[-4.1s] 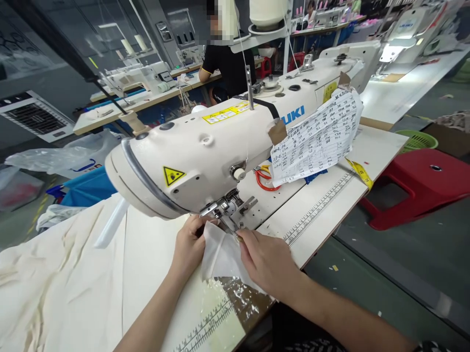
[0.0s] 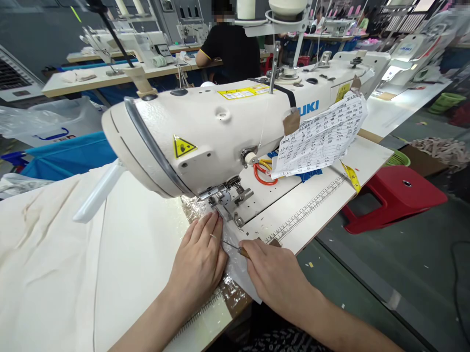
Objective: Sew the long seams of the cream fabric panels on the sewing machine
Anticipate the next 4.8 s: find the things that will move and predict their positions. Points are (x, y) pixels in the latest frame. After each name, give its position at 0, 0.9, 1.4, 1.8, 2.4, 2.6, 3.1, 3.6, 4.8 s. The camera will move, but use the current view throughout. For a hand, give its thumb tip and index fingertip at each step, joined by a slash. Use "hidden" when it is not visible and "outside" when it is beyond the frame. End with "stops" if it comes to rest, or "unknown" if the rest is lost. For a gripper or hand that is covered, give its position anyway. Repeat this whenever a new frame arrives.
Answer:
wooden-handled awl: (242, 251) (238, 252) (267, 244) (273, 238) (274, 238) (275, 238) (261, 250) (221, 240) (229, 255)
cream fabric panel: (235, 259) (218, 256) (226, 244) (210, 223) (195, 211) (194, 208) (186, 201) (181, 199) (174, 187)
left hand: (221, 243)/(224, 219) (201, 229)/(212, 213) (221, 238)/(222, 218) (221, 242)/(224, 220) (223, 243)/(224, 220) (225, 243)/(224, 220) (221, 236)/(220, 214) (214, 232)/(216, 213) outside
right hand: (254, 260)/(242, 257) (241, 259)/(231, 255) (265, 248)/(258, 251) (270, 241)/(263, 241) (268, 242)/(262, 241) (269, 243)/(263, 239) (256, 253)/(244, 248) (224, 246)/(217, 236) (233, 266)/(226, 246)

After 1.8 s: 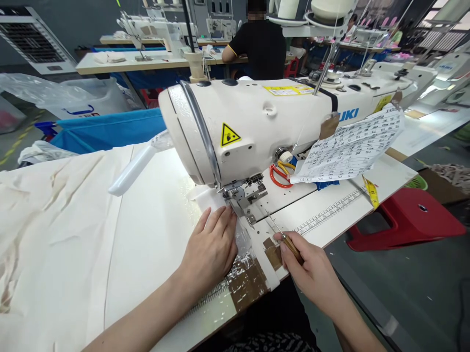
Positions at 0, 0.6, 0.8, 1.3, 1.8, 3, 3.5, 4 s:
wooden-handled awl: (286, 241) (287, 241) (288, 240) (275, 249) (234, 233) (239, 250) (222, 251) (202, 253)
cream fabric panel: (224, 215) (212, 201) (211, 199) (203, 191) (199, 188) (192, 174) stops
left hand: (233, 236)/(236, 215) (235, 237)/(237, 215) (236, 237)/(237, 215) (233, 230)/(233, 208) (227, 225)/(231, 207) (7, 351)/(40, 318) outside outside
right hand: (283, 242)/(274, 242) (281, 243)/(273, 241) (282, 245)/(274, 240) (270, 252)/(258, 245) (238, 240)/(230, 229) (243, 261)/(237, 240) unknown

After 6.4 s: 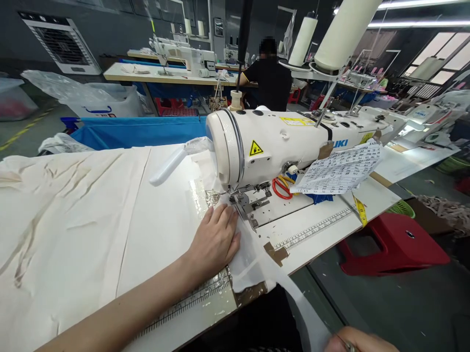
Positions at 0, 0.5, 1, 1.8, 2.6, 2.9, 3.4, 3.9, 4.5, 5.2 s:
wooden-handled awl: hidden hidden (307, 305) (276, 279) (281, 291) (276, 282) (270, 268) (261, 279) (245, 223) (243, 219)
cream fabric panel: (253, 262) (258, 255) (270, 270) (252, 267) (250, 257) (249, 249) (246, 243) (251, 249) (247, 223) (242, 221)
left hand: (239, 231)/(237, 212) (238, 231)/(238, 214) (239, 233)/(239, 215) (228, 224)/(234, 213) (232, 223)/(235, 208) (234, 229)/(238, 213) (233, 227)/(236, 211) (228, 209)/(231, 212) (230, 209)/(231, 210) (231, 207)/(228, 210)

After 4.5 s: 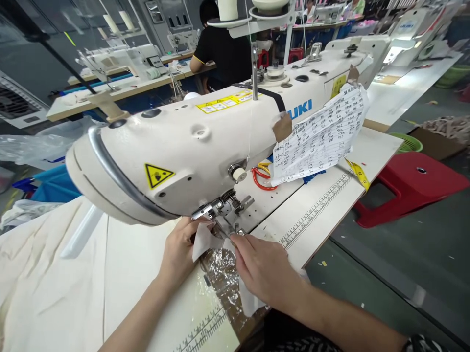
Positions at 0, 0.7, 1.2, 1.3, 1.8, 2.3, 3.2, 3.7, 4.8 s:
wooden-handled awl: (229, 238) (225, 235) (228, 234) (236, 245) (298, 318) (301, 288) (276, 287) (251, 270) (179, 331)
cream fabric panel: (224, 244) (217, 245) (219, 248) (218, 249) (260, 286) (271, 293) (252, 309) (240, 294) (198, 298)
left hand: (207, 229)/(212, 227) (208, 225)/(208, 228) (207, 228)/(211, 229) (208, 231)/(215, 229) (211, 246)/(222, 228) (204, 249)/(218, 227) (201, 241)/(218, 230) (204, 242)/(217, 233) (210, 230)/(212, 237)
right hand: (238, 252)/(230, 242) (237, 250)/(228, 237) (237, 248)/(229, 233) (244, 253)/(235, 238) (301, 320)/(286, 325) (291, 294)/(286, 297) (269, 290)/(259, 285) (257, 276)/(241, 271) (198, 332)/(162, 328)

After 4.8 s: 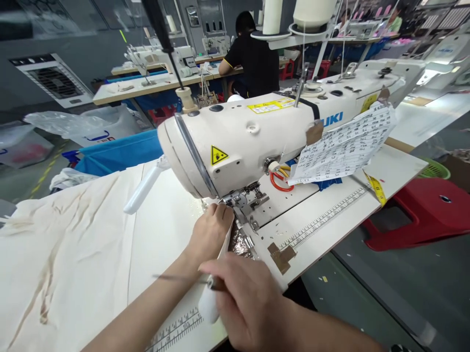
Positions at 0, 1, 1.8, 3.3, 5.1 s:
wooden-handled awl: (209, 283) (245, 224) (243, 222) (241, 220) hidden
cream fabric panel: (217, 269) (232, 240) (232, 240) (230, 238) hidden
left hand: (228, 217)/(228, 224) (225, 212)/(226, 214) (228, 214)/(227, 213) (225, 211)/(221, 217) (227, 218)/(230, 208)
right hand: (223, 288)/(198, 276) (251, 233)/(243, 229) (248, 232)/(243, 224) (250, 235)/(242, 223) unknown

